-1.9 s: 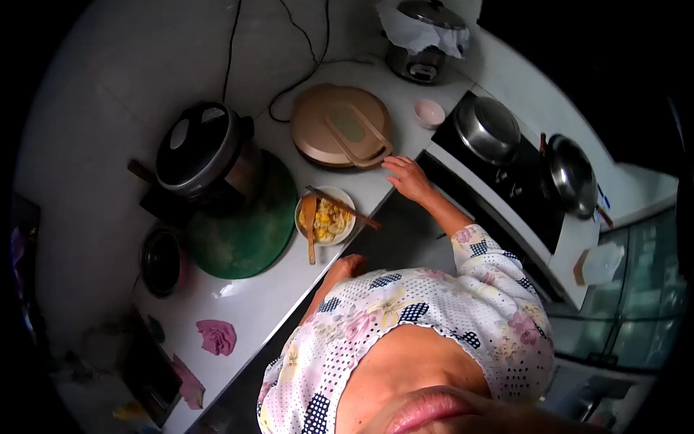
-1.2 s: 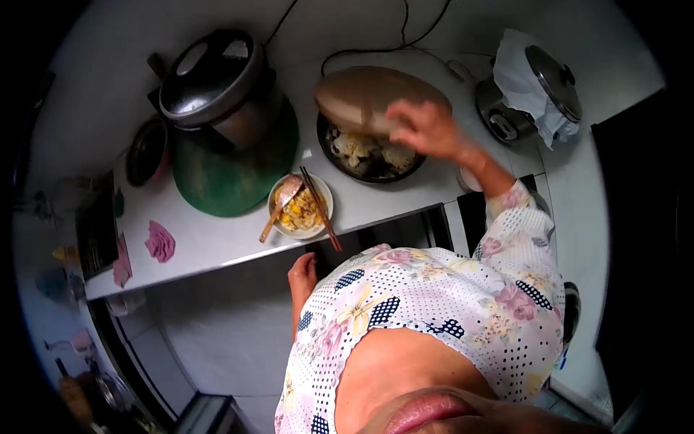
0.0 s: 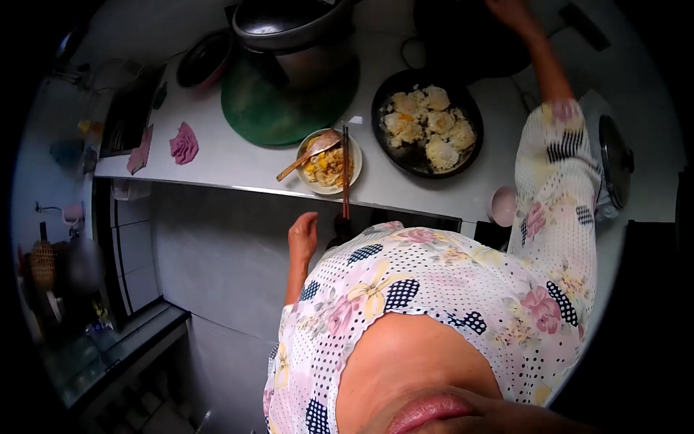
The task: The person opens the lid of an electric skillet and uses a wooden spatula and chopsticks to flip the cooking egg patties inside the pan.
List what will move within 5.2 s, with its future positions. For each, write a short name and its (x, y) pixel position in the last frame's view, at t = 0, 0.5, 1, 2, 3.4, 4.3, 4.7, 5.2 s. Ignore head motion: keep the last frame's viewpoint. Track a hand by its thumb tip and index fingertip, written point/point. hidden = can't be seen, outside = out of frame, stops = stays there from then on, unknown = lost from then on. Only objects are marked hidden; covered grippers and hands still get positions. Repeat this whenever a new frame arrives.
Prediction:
wooden spatula: (309, 154) (322, 153) (321, 150) (400, 138) (423, 144) (435, 158) (413, 151) (427, 150)
pair of wooden chopsticks: (346, 171) (355, 167) (384, 161) (484, 172) (503, 177) (485, 178) (497, 182) (486, 176)
egg patty: (441, 154) (441, 154) (441, 154) (441, 154) (441, 154) (453, 152) (463, 157) (464, 151)
left hand: (313, 221)/(313, 215) (297, 177)/(295, 164) (304, 172)/(302, 166) (387, 157)/(392, 145) (409, 160)/(413, 147) (415, 168)/(423, 159) (395, 155)/(402, 148) (419, 157)/(424, 148)
right hand: outside (353, 208)/(347, 201) (382, 171)/(383, 168) (513, 183)/(508, 180) (521, 190)/(520, 185) (506, 187)/(503, 182) (511, 191)/(512, 187) (499, 187)/(502, 182)

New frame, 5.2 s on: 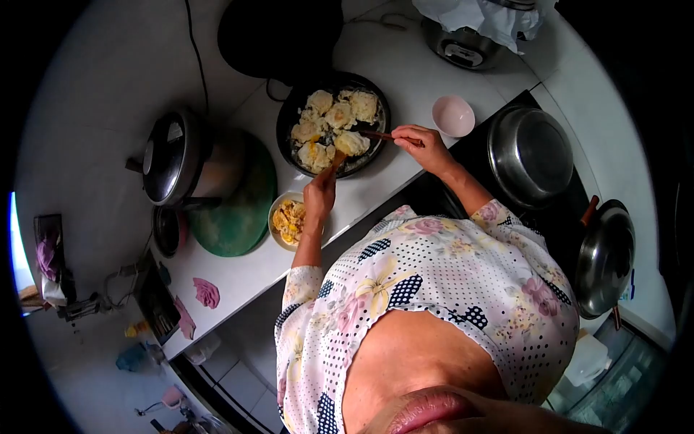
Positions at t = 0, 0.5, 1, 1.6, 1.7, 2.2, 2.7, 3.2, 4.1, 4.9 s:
wooden spatula: (334, 166) (324, 160) (330, 172) (333, 158) (335, 162) (346, 149) (352, 133) (341, 130) (335, 147) (317, 129)
pair of wooden chopsticks: (389, 138) (412, 129) (379, 138) (387, 130) (388, 132) (412, 112) (395, 89) (398, 100) (403, 86) (374, 111)
egg patty: (364, 106) (364, 106) (364, 106) (364, 106) (364, 106) (364, 106) (363, 102) (349, 110) (370, 108) (366, 110)
left hand: (331, 179)/(329, 168) (321, 189)/(319, 175) (324, 195)/(322, 185) (329, 186)/(328, 174) (330, 188)/(329, 176) (338, 178)/(336, 167) (350, 151)/(348, 141) (344, 148)/(341, 133) (332, 167)/(329, 158) (320, 153)/(317, 140)
right hand: (397, 142)/(396, 135) (424, 126)/(422, 123) (395, 130)/(391, 129) (405, 122)/(401, 120) (408, 123)/(403, 121) (424, 108)/(422, 106) (403, 92)/(402, 86) (411, 99)/(407, 95) (413, 81)/(410, 80) (380, 105)/(376, 102)

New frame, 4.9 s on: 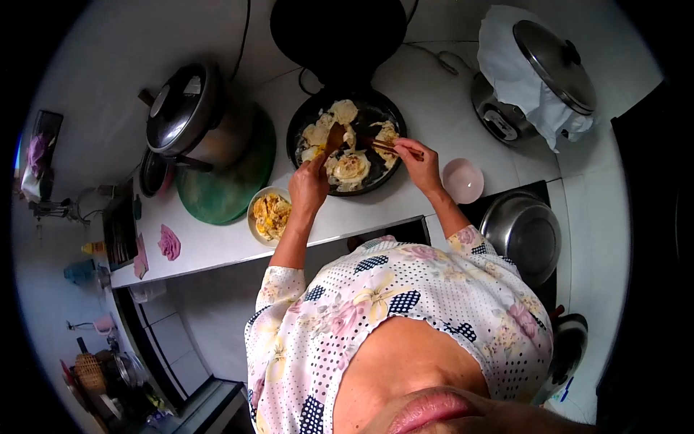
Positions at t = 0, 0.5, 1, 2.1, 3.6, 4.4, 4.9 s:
wooden spatula: (331, 143) (334, 159) (341, 158) (278, 177) (291, 166) (289, 169) (284, 152)
pair of wooden chopsticks: (391, 149) (402, 145) (391, 144) (361, 160) (361, 148) (345, 139) (332, 140)
egg patty: (311, 156) (311, 156) (311, 156) (313, 166) (317, 161) (315, 173) (315, 173)
egg patty: (317, 132) (317, 132) (317, 132) (317, 132) (317, 132) (310, 140) (295, 135)
left hand: (324, 167)/(326, 154) (324, 179)/(324, 170) (332, 179)/(330, 170) (267, 189)/(271, 183) (284, 192)/(283, 179) (279, 185)/(279, 178) (279, 174)/(279, 163)
right hand: (400, 146)/(398, 141) (420, 144)/(415, 140) (404, 140)/(401, 137) (380, 152)/(378, 147) (378, 142)/(375, 137) (359, 141)/(358, 136) (347, 139)/(345, 134)

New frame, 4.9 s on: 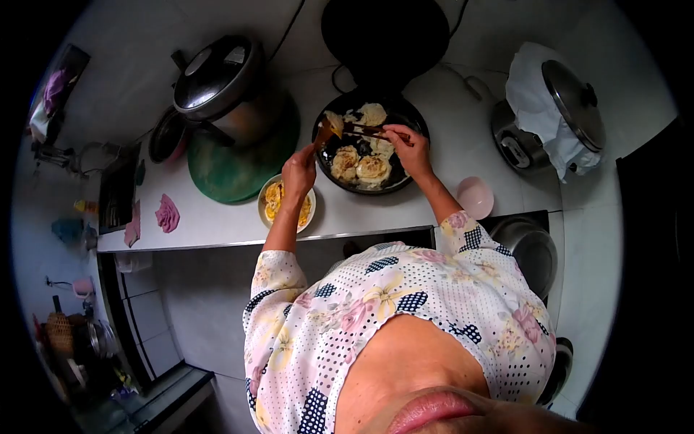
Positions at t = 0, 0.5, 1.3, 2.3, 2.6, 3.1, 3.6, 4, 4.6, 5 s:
wooden spatula: (321, 137) (318, 136) (336, 144) (362, 120) (368, 115) (356, 108) (364, 128) (368, 131) (349, 120) (361, 123)
pair of wooden chopsticks: (374, 131) (404, 136) (378, 138) (424, 125) (420, 132) (448, 132) (418, 126) (430, 131) (430, 133) (428, 126)
egg patty: (334, 124) (351, 131) stops
egg patty: (372, 114) (372, 114) (372, 114) (379, 110) (384, 103) (379, 111) (380, 114) (383, 116) stops
left hand: (313, 157)/(314, 146) (310, 158)/(312, 146) (323, 161)/(322, 154) (348, 128)/(350, 122) (350, 131)/(357, 121) (342, 125)/(345, 116) (349, 142)/(351, 134) (354, 147)/(355, 137) (336, 131)/(338, 126) (347, 131)/(352, 124)
right hand: (390, 133)/(387, 128) (421, 133)/(417, 129) (398, 132)/(393, 129) (432, 128)/(430, 123) (430, 134)/(427, 129) (458, 132)/(456, 129) (432, 127)/(428, 124) (443, 132)/(441, 128) (444, 135)/(441, 131) (439, 128)/(438, 125)

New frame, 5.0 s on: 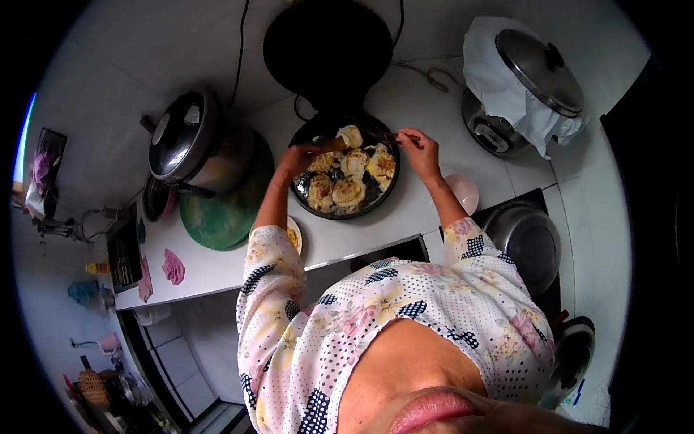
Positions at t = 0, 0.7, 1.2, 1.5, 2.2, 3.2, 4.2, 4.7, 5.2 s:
wooden spatula: (327, 148) (316, 134) (323, 142) (328, 147) (289, 169) (313, 200) (290, 212) (304, 204) (301, 199)
pair of wooden chopsticks: (390, 137) (405, 146) (385, 134) (382, 137) (397, 150) (319, 233) (296, 244) (301, 212) (304, 201)
left hand: (315, 159)/(319, 151) (303, 157)/(306, 145) (312, 157)/(313, 147) (316, 165)/(318, 154) (284, 194)/(286, 190) (318, 231)/(320, 228) (296, 251)/(298, 247) (294, 241)/(295, 229) (287, 230)/(288, 219)
right hand: (402, 135)/(400, 132) (420, 140)/(417, 137) (400, 133)/(398, 129) (398, 136)/(396, 132) (413, 153)/(412, 147) (360, 235)/(360, 228) (359, 213)/(358, 214) (357, 207)/(354, 206) (359, 200)/(353, 201)

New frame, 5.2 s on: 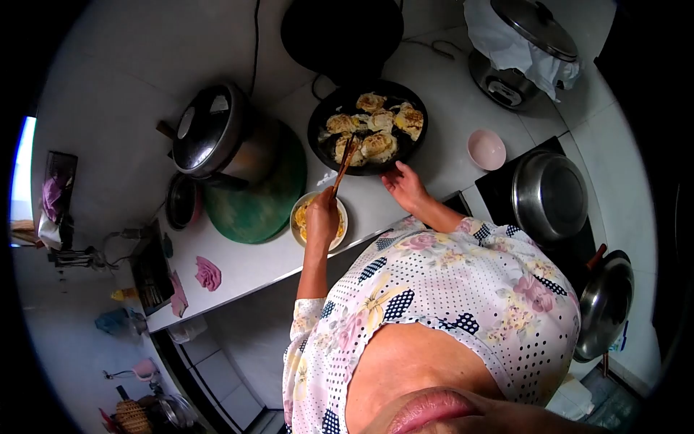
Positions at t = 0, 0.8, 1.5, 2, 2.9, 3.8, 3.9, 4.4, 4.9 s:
wooden spatula: (343, 166) (341, 157) (338, 152) (355, 137) (334, 111) (330, 117) (325, 117) (338, 110) (316, 113)
pair of wooden chopsticks: (346, 167) (344, 157) (338, 155) (355, 139) (331, 116) (327, 122) (322, 122) (336, 115) (315, 122)
egg patty: (342, 124) (342, 124) (342, 124) (342, 124) (349, 117) (351, 120) (350, 120) (350, 121) (352, 113)
left hand: (333, 199)/(333, 188) (329, 192)/(329, 181) (321, 181)/(323, 170) (335, 158)/(338, 155) (324, 132)/(325, 128) (318, 138)/(320, 133) (310, 140)/(311, 136) (331, 128)/(330, 129) (310, 141)/(314, 144)
right hand: (398, 162)/(392, 164) (412, 153)/(392, 158) (410, 153)/(392, 154) (410, 151)/(394, 152) (415, 152)/(398, 151) (417, 155)/(402, 154) (417, 156)/(401, 155) (417, 159)/(401, 159) (418, 150)/(399, 155)

